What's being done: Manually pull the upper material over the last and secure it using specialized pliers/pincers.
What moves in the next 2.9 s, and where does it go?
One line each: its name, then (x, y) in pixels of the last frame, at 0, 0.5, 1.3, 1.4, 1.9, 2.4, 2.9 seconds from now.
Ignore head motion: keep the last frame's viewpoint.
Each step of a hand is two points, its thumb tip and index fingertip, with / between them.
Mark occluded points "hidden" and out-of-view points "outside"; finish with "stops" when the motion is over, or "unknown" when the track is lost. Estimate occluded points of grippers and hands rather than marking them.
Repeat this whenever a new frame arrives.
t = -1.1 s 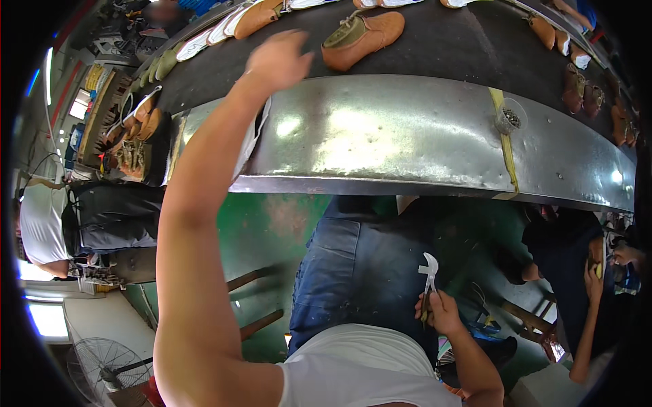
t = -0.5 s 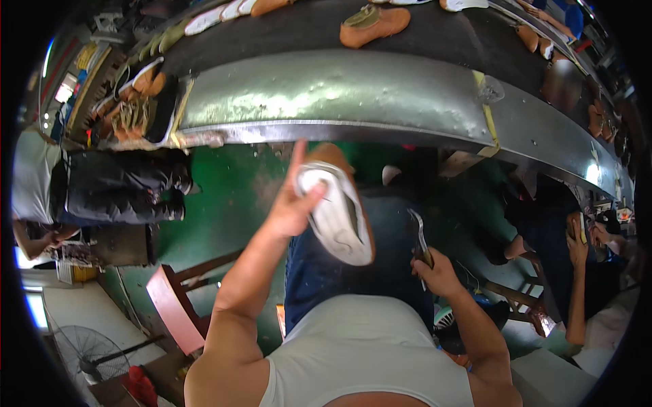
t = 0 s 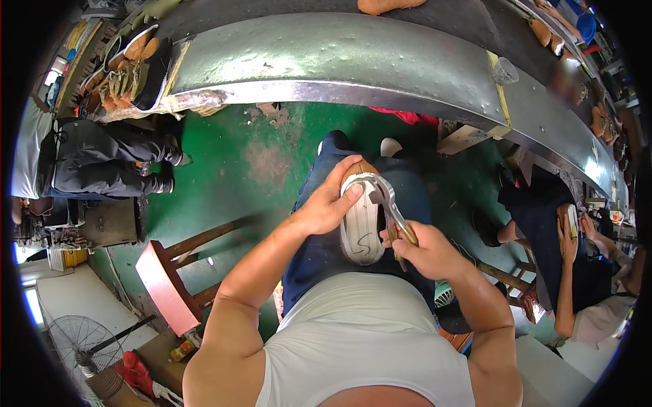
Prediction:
tan shoe with white insole on a last: (363, 212) (363, 212) (377, 208) (385, 207) (391, 205) (386, 198) (387, 201)
metal lasting pliers: (394, 216) (387, 204) (404, 215) (411, 225) (405, 219) (403, 200) (407, 186)
left hand: (361, 187)/(359, 156) (355, 179)/(355, 157) (354, 218)/(359, 184) (362, 222)/(373, 184) (378, 223)/(377, 194) (363, 190)/(365, 183) (386, 205)/(391, 177)
right hand: (395, 242)/(388, 234) (390, 220)/(397, 210) (392, 227)/(401, 220) (403, 227)/(408, 219) (415, 232)/(419, 220) (412, 215)/(417, 203) (409, 192)/(416, 189)

